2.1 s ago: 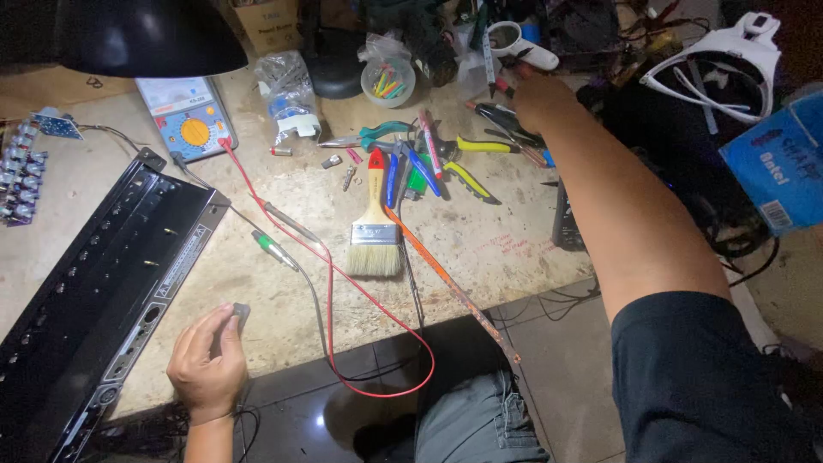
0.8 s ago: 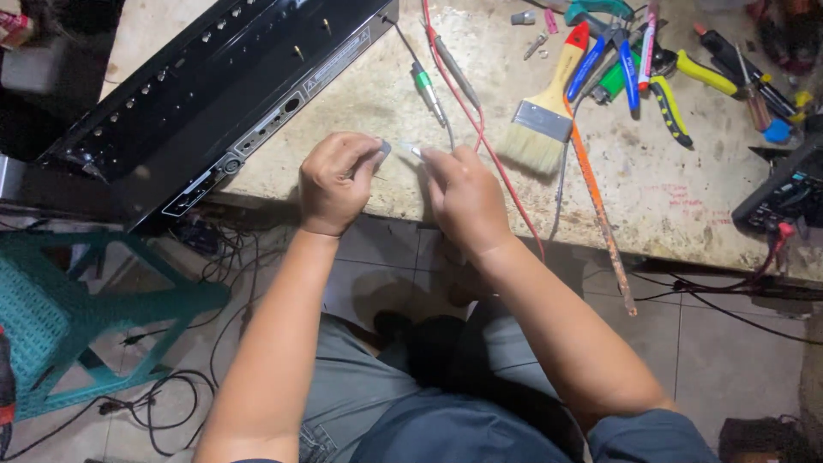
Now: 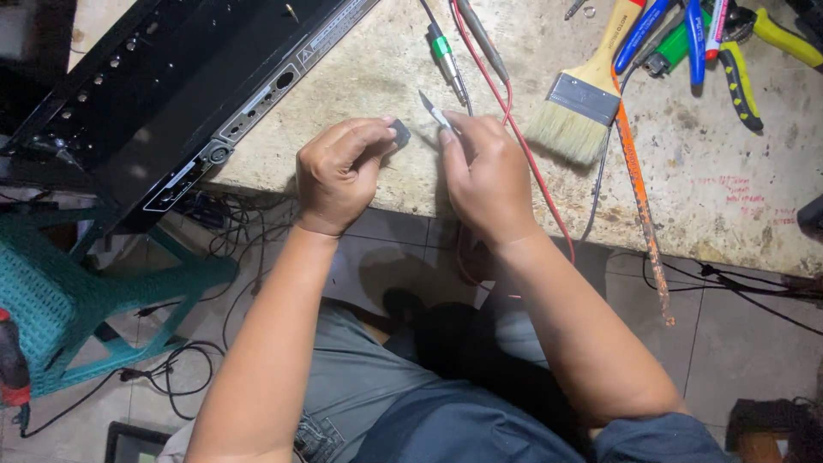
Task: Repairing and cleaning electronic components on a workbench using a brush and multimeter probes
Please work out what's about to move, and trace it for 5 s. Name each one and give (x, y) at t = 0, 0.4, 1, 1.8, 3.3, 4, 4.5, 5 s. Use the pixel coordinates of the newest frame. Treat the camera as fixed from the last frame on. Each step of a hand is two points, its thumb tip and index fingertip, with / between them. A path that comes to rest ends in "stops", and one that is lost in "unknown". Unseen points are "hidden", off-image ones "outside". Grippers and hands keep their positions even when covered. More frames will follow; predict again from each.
small black square connector: (400, 132) (376, 131) (398, 141) (400, 141) (413, 160) (413, 166) (410, 169) (394, 167)
white pen-shaped craft knife: (441, 120) (425, 127) (419, 162) (415, 154) (426, 179) (424, 178) (490, 139) (498, 134)
orange hacksaw blade: (642, 203) (642, 203) (642, 203) (642, 203) (642, 203) (642, 203) (642, 203) (635, 177)
left hand: (394, 137)/(397, 138) (369, 129)/(367, 119) (395, 145)/(394, 124) (397, 146)/(399, 125) (403, 163)/(419, 169) (399, 166)/(418, 172) (421, 173)/(408, 164) (400, 170)/(387, 162)
right hand: (447, 136)/(441, 117) (422, 142)/(417, 116) (424, 179)/(422, 164) (428, 167)/(422, 153) (440, 205)/(434, 192) (432, 200)/(429, 188) (499, 164)/(500, 146) (637, 256)/(661, 227)

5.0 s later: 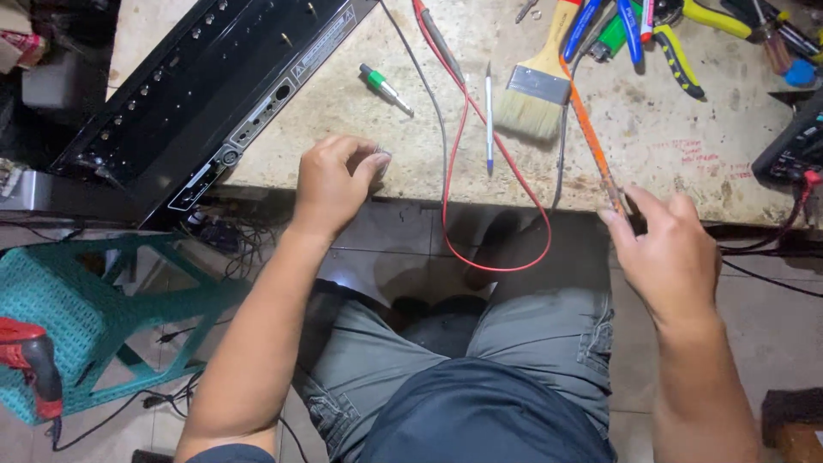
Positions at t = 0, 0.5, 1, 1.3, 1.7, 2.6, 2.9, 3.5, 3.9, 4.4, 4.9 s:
small black square connector: (381, 156) (385, 160) (370, 170) stops
orange hacksaw blade: (597, 148) (569, 138) (391, 182) (396, 184) (393, 184) (393, 182) (393, 182) (388, 176) (397, 190) (395, 185) (395, 183)
left hand: (386, 158)/(375, 152) (392, 166)/(381, 148) (373, 177)/(367, 158) (373, 176)/(367, 158) (373, 176)/(366, 159) (369, 171)/(363, 159) (369, 171)/(363, 159) (370, 172)/(364, 161) (369, 173)/(364, 161) (378, 173)/(367, 161) (378, 174)/(367, 160)
right hand: (607, 217)/(626, 190) (584, 239)/(585, 204) (419, 234)/(410, 204) (413, 226)/(406, 197) (411, 223)/(405, 197) (415, 235)/(412, 208) (413, 235)/(409, 207) (408, 224)/(403, 197) (415, 235)/(413, 209) (410, 225)/(404, 199) (407, 220)/(401, 195)

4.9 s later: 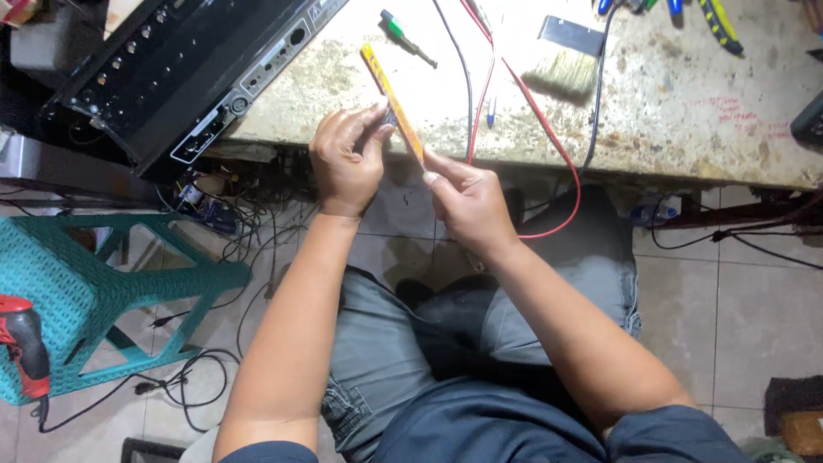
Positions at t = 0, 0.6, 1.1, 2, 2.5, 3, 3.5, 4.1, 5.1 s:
right hand: (425, 177)/(419, 149) (431, 180)/(425, 154) (444, 197)/(440, 171) (441, 192)/(436, 163) (440, 193)/(436, 166) (424, 172)/(418, 144) (431, 182)/(426, 157) (429, 182)/(428, 157) (418, 175)/(416, 146)

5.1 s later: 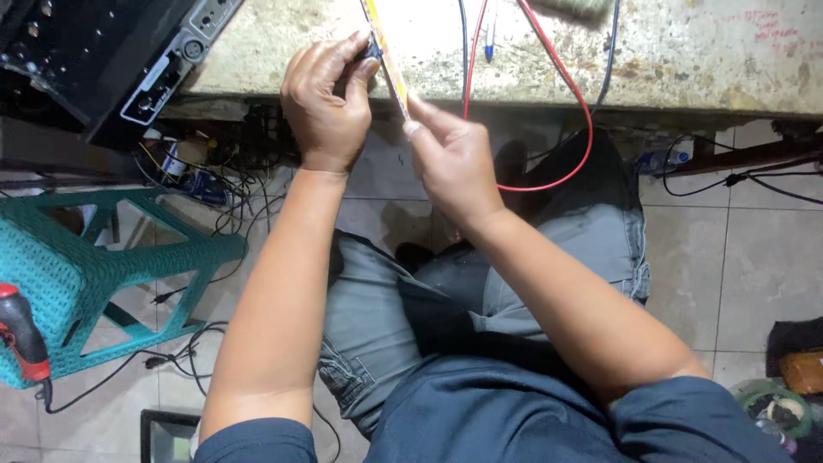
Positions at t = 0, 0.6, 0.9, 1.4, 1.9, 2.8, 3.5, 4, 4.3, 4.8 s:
small black square connector: (372, 50) (373, 50) (374, 49) (373, 48) (373, 47) (374, 49) (374, 49) (385, 57) (372, 61) (352, 66)
white pen-shaped craft knife: (492, 19) (492, 19) (492, 19) (492, 19) (492, 19) (492, 19) (492, 19) (492, 19) (492, 19) (473, 45)
orange hacksaw blade: (393, 72) (393, 73) (394, 69) (397, 71) (402, 84) (400, 79) (397, 74) outside outside outside
left hand: (369, 58)/(365, 38) (370, 57)/(367, 36) (371, 57)/(367, 37) (370, 56)/(364, 34) (369, 53)/(366, 33) (371, 55)/(368, 36) (369, 58)/(369, 37) (376, 64)/(382, 52) (406, 119)/(418, 114) (353, 76)/(348, 54)
right hand: (408, 123)/(404, 90) (410, 127)/(407, 97) (411, 124)/(406, 92) (417, 124)/(407, 94) (422, 138)/(416, 109) (418, 134)/(408, 103) (411, 123)/(402, 94) (602, 66)/(604, 18) (701, 24)/outside (470, 6)/(476, 7)

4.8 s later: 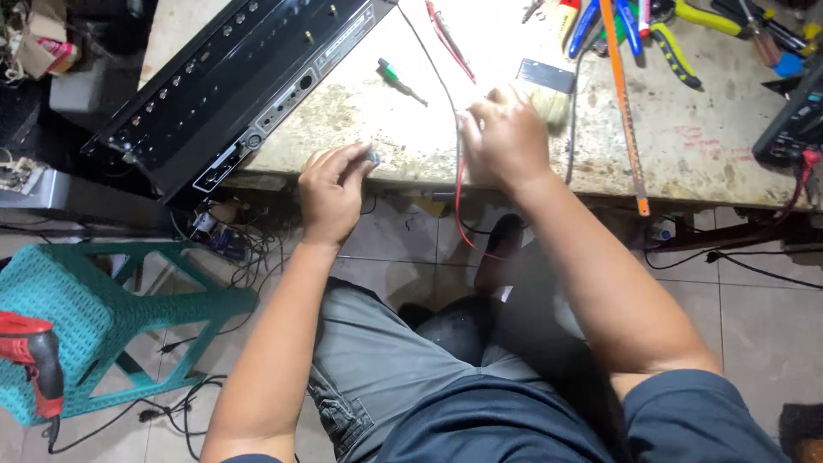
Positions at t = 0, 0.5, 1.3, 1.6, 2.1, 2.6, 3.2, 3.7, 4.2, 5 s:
white pen-shaped craft knife: (465, 141) (447, 164) (397, 183) (396, 181) (392, 176) (386, 173) (382, 174) stops
left hand: (373, 163)/(371, 148) (373, 172)/(381, 171) (370, 177)/(386, 179) (370, 177)/(386, 178) (371, 161)/(361, 143) stops
right hand: (464, 116)/(469, 116) (455, 182)/(449, 162) (403, 206)/(394, 186) (402, 207)/(395, 187) (405, 190)/(396, 173) (399, 190)/(390, 177) (399, 191)/(388, 177) (393, 187)/(383, 177) (396, 196)/(389, 180) (392, 193)/(386, 186)

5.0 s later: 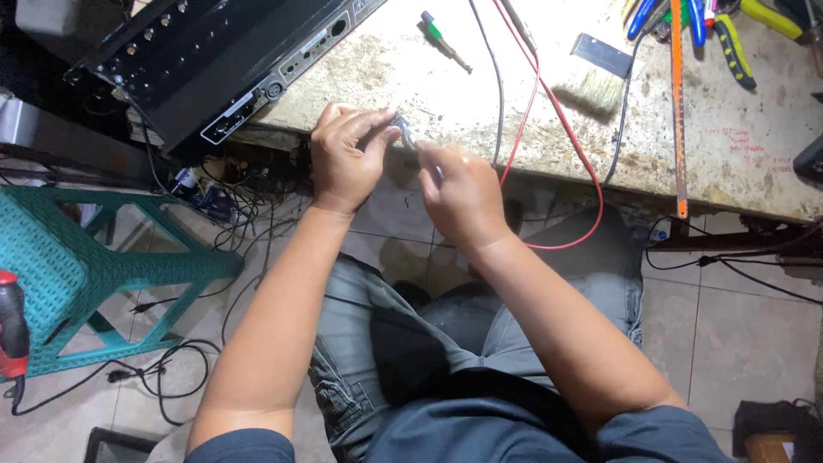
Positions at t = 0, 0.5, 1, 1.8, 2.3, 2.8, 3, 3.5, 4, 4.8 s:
small black square connector: (399, 122) (399, 124) (373, 189) (331, 205) (283, 199) (242, 194) (250, 210) (263, 221) (291, 222) (382, 147)
white pen-shaped craft knife: (413, 144) (415, 144) (696, 79) (739, 107) stops
red-tipped wooden paintbrush: (606, 46) (606, 46) (606, 46) (382, 142) (266, 180) (258, 225) (294, 211) (311, 227) (399, 215) (601, 58)
left hand: (402, 127)/(396, 114) (404, 127)/(397, 115) (376, 197)/(363, 184) (333, 209)/(329, 195) (253, 222)/(257, 216) (236, 198)/(236, 187) (250, 209)/(251, 202) (265, 236)/(254, 224) (278, 227)/(287, 219) (363, 149)/(372, 137)
right hand: (423, 168)/(415, 159) (427, 162)/(416, 144) (687, 88)/(707, 60) (388, 134)/(373, 114) (282, 188)/(257, 167) (264, 225)/(257, 202) (300, 217)/(286, 194) (311, 227)/(309, 208) (392, 225)/(396, 200) (400, 163)/(400, 138)

